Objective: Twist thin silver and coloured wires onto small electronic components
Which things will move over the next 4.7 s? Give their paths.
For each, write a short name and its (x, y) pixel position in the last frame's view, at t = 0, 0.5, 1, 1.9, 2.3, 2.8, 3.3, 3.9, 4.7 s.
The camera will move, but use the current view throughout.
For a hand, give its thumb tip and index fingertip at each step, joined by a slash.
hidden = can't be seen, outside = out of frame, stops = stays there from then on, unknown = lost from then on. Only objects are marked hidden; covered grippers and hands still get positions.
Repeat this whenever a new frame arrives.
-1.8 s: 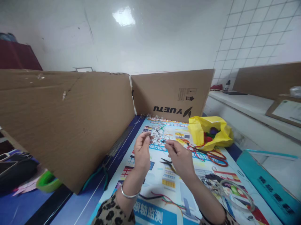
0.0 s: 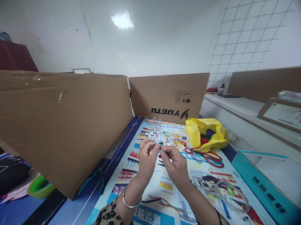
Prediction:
tangled silver wire piece with green strand: (160, 142) (161, 141) (161, 141) (163, 140) (165, 140) (168, 146) (167, 143) (165, 142) (163, 146)
left hand: (158, 145)/(158, 147) (155, 144)/(157, 148) (151, 143)/(154, 148) (154, 144)/(158, 148) (159, 146)/(161, 152) (164, 152)/(164, 160) (159, 150)/(160, 154) (155, 147)/(153, 150) (151, 150)/(153, 154)
right hand: (162, 152)/(162, 152) (168, 148)/(167, 146) (170, 147)/(170, 146) (172, 149)/(174, 150) (173, 146)/(176, 149) (171, 146)/(176, 150) (176, 147)/(178, 152) (183, 148)/(181, 155) (179, 144)/(180, 150)

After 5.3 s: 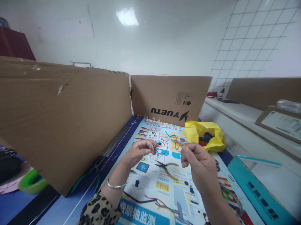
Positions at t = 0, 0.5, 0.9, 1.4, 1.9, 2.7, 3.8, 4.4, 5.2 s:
tangled silver wire piece with green strand: (166, 146) (164, 145) (163, 145) (160, 144) (160, 145) (162, 145) (155, 180) (153, 180) (155, 182)
left hand: (151, 151)/(153, 152) (149, 150)/(152, 149) (149, 149)/(151, 147) (151, 149)/(153, 147) (155, 150)/(155, 148) (155, 152)/(155, 149) (135, 187)/(139, 188) (139, 182)/(142, 181) (150, 188)/(148, 189)
right hand: (184, 147)/(184, 155) (182, 151)/(183, 161) (176, 155)/(180, 165) (167, 159)/(166, 162) (156, 164)/(152, 157) (169, 154)/(167, 158) (172, 190)/(168, 182) (171, 202)/(163, 195) (159, 181)/(164, 186)

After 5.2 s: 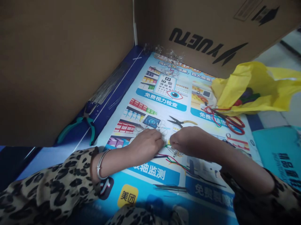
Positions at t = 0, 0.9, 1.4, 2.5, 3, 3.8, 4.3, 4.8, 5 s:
tangled silver wire piece with green strand: (168, 141) (168, 141) (170, 142) (173, 145) (173, 146) (171, 145) (170, 146) (170, 142) (170, 142)
left hand: (161, 146)/(158, 146) (163, 148)/(160, 147) (167, 155)/(163, 150) (165, 143)/(167, 143) (163, 145)/(160, 145) (162, 141)/(162, 143) (158, 140)/(161, 140) (148, 136)/(157, 131) (147, 138)/(153, 132)
right hand: (175, 142)/(179, 147) (175, 143)/(175, 147) (174, 145)/(175, 149) (178, 143)/(174, 145) (177, 142)/(174, 147) (177, 143)/(175, 147) (177, 143)/(177, 146) (185, 142)/(181, 142) (184, 159)/(177, 147)

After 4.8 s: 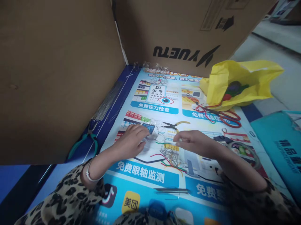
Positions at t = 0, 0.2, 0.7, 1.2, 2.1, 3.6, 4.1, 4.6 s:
tangled silver wire piece with green strand: (165, 145) (165, 145) (159, 152) (157, 150) (157, 143) (191, 114) (180, 117) (174, 120)
left hand: (143, 142)/(150, 137) (143, 144)/(147, 138) (145, 140)/(150, 138) (146, 136)/(145, 138) (143, 133)/(146, 135) (165, 114)/(163, 123) (167, 116)/(165, 124) (165, 117)/(164, 123)
right hand: (177, 143)/(175, 143) (177, 159)/(172, 149) (170, 160)/(167, 157) (167, 160)/(165, 153) (166, 152)/(163, 155) (204, 122)/(202, 122) (194, 124)/(191, 121) (191, 123)/(183, 122)

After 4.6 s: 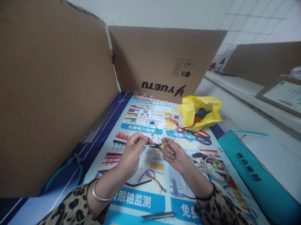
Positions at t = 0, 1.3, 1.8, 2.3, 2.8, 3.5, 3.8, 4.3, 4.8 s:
tangled silver wire piece with green strand: (156, 139) (145, 142) (141, 142) (141, 142) (139, 142) (141, 141) (141, 141) (142, 142) (145, 143)
left hand: (148, 137)/(147, 142) (141, 142)/(141, 144) (138, 141)/(137, 143) (137, 140)/(136, 142) (135, 139)/(134, 141) stops
right hand: (169, 142)/(163, 141) (149, 151)/(146, 148) (143, 151)/(143, 150) (142, 150)/(143, 152) (143, 149)/(141, 152) (143, 152)/(142, 155) (135, 160)/(137, 163) (139, 161)/(138, 163) (161, 138)/(159, 138)

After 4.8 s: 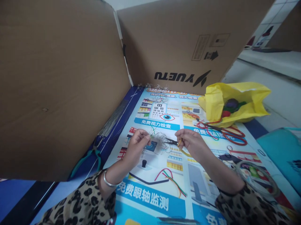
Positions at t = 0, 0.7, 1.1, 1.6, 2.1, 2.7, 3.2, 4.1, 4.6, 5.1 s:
left hand: (149, 136)/(148, 137) (149, 137)/(146, 135) (150, 137)/(149, 134) (149, 137)/(150, 133) (149, 137)/(148, 135) (147, 137)/(147, 137) (152, 144)/(152, 142) (147, 143)/(152, 145) (146, 145)/(153, 143) (149, 140)/(152, 140)
right hand: (179, 136)/(177, 135) (165, 142)/(165, 146) (161, 141)/(162, 141) (160, 142)/(160, 143) (163, 141)/(165, 143) (161, 141)/(166, 143) (160, 143)/(165, 145) (161, 148)/(162, 151) (161, 150)/(160, 154) (162, 151)/(159, 154)

